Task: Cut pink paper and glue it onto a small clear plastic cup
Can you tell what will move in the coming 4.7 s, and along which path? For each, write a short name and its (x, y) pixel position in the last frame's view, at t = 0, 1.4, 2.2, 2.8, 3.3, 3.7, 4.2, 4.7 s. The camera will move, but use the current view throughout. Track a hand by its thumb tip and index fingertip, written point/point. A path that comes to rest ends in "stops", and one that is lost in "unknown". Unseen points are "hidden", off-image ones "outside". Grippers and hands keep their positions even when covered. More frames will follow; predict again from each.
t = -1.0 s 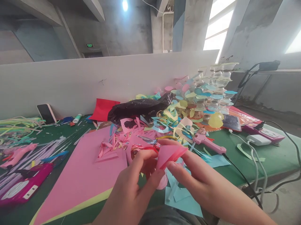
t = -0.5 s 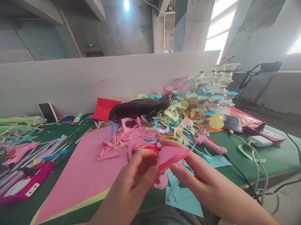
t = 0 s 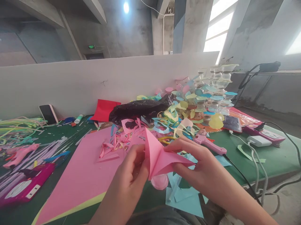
pink paper square: (161, 159) (157, 165) (150, 168) (149, 170) (153, 166) (154, 163) (149, 157) (128, 122)
left hand: (152, 156)/(152, 148) (141, 156)/(141, 155) (127, 155)/(129, 155) (126, 155)/(126, 154) (127, 151)/(123, 149) (155, 160)/(150, 149) (146, 155)/(141, 143) (127, 124)/(124, 122)
right hand: (174, 162)/(162, 155) (166, 148)/(179, 160) (146, 200)/(144, 153) (148, 194)/(142, 154) (175, 151)/(162, 121) (164, 127)/(161, 131) (161, 137)/(161, 139) (159, 150)/(162, 141)

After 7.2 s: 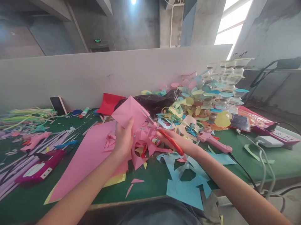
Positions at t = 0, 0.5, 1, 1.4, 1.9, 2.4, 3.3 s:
pink paper square: (131, 114) (133, 117) (136, 118) (136, 118) (138, 119) (139, 120) (142, 120)
left hand: (135, 117)/(129, 114) (137, 119)/(133, 115) (139, 121)/(137, 117) (138, 120)/(137, 117) (141, 120)/(139, 115) (140, 122)/(138, 120) (140, 124)/(137, 121)

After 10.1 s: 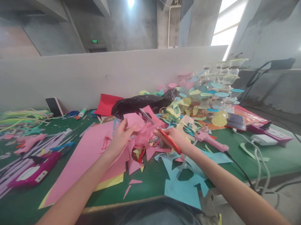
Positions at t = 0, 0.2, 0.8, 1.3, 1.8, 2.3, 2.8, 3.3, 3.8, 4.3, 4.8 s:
pink paper square: (135, 121) (136, 122) (139, 122) (136, 122) (138, 123) (137, 123) (136, 125) (131, 118) (129, 112) (130, 113) (135, 120)
small clear plastic cup: hidden hidden hidden hidden hidden hidden hidden (129, 116) (130, 115) (131, 117) (133, 123)
left hand: (138, 124)/(134, 126) (138, 124)/(136, 126) (137, 123)/(137, 117) (137, 123)/(136, 120) (138, 122)/(139, 120) (136, 122)/(138, 119) (138, 123)/(139, 121) (136, 126)/(136, 117) (138, 128)/(140, 121) (139, 128)/(140, 124) (134, 121)/(132, 117)
right hand: (152, 134)/(168, 141) (154, 136)/(167, 141) (152, 137)/(167, 143) (153, 133)/(170, 141) (153, 138)/(165, 142) (153, 136)/(167, 142) (153, 138)/(161, 144) (154, 136)/(161, 138) stops

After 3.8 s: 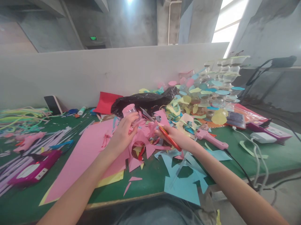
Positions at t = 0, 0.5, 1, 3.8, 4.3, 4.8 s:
pink paper square: (129, 109) (130, 111) (135, 118) (170, 81) stops
small clear plastic cup: (129, 113) (130, 115) (133, 121) (171, 83) stops
red and yellow handled scissors: (158, 126) (159, 128) (159, 126) (161, 137) (165, 142) (165, 141)
left hand: (138, 126)/(140, 119) (138, 126)/(140, 122) (134, 119)/(131, 115) (121, 133)/(119, 128) (133, 150)/(130, 126) (135, 145)/(137, 140)
right hand: (154, 133)/(162, 137) (153, 134)/(162, 138) (154, 131)/(162, 137) (165, 141)/(166, 137) (171, 146)/(169, 138) (168, 144)/(169, 139)

